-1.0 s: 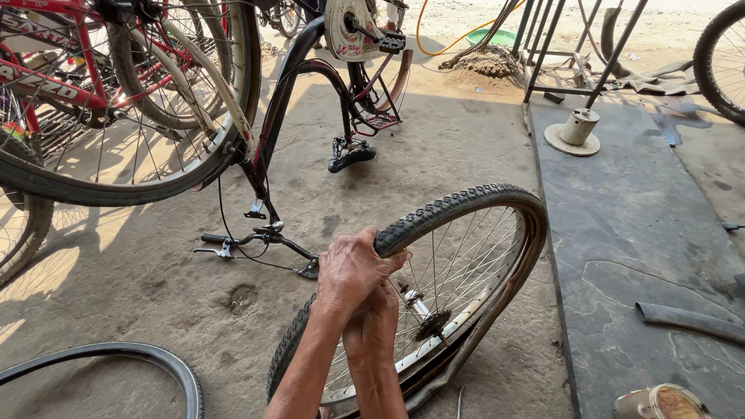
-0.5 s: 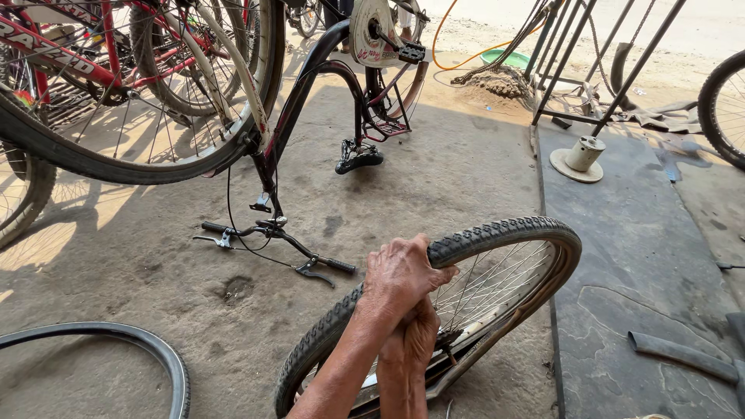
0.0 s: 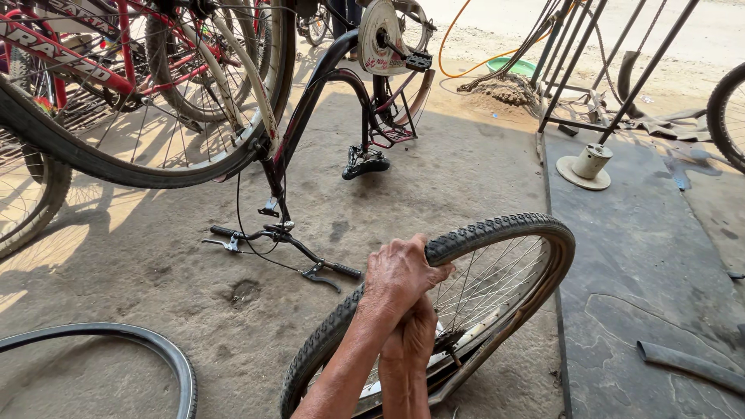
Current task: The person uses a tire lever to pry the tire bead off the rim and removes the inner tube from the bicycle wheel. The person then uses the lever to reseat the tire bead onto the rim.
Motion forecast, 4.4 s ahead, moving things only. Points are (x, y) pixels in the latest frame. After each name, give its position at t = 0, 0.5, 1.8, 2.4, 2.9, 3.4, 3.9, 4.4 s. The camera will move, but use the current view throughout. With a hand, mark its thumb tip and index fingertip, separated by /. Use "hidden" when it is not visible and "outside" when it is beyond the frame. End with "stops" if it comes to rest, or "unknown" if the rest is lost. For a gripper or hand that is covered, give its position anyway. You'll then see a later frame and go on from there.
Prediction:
bicycle wheel with knobby black tire: (431, 328) (431, 325) (422, 318) (424, 311) (434, 316) (432, 313) (438, 318) (447, 315)
left hand: (453, 270)/(424, 259) (450, 266)/(423, 255) (436, 260)/(408, 250) (440, 257)/(412, 248) (454, 265)/(426, 256) (451, 259)/(423, 249) (454, 270)/(427, 249) (453, 267)/(411, 257)
right hand: (414, 284)/(410, 276) (411, 279)/(408, 268) (385, 298)/(387, 274) (564, 347)/(574, 321) (600, 344)/(604, 320) (612, 350)/(611, 330) (617, 346)/(611, 328) (526, 317)/(515, 306)

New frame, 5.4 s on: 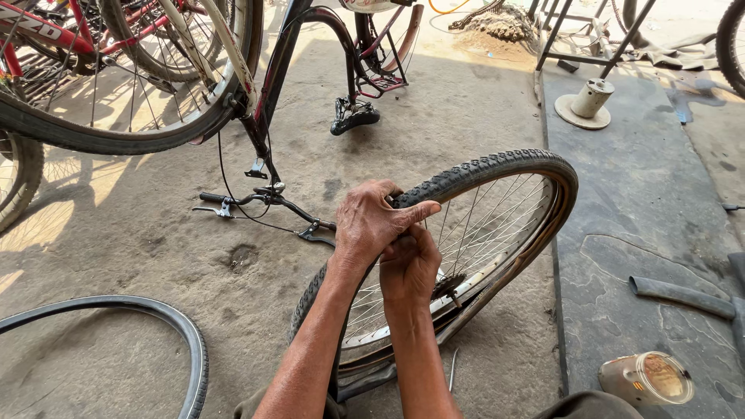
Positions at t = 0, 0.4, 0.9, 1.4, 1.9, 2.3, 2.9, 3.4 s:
bicycle wheel with knobby black tire: (434, 265) (443, 261) (440, 253) (436, 249) (438, 254) (432, 254) stops
left hand: (438, 213)/(401, 205) (432, 211)/(397, 203) (389, 195)/(369, 195) (376, 194)/(361, 194) (385, 202)/(365, 196) (396, 202)/(375, 201) stops
right hand: (419, 222)/(411, 220) (407, 222)/(399, 214) (379, 213)/(366, 211) (374, 211)/(361, 206) (378, 212)/(369, 207) (388, 210)/(379, 200) stops

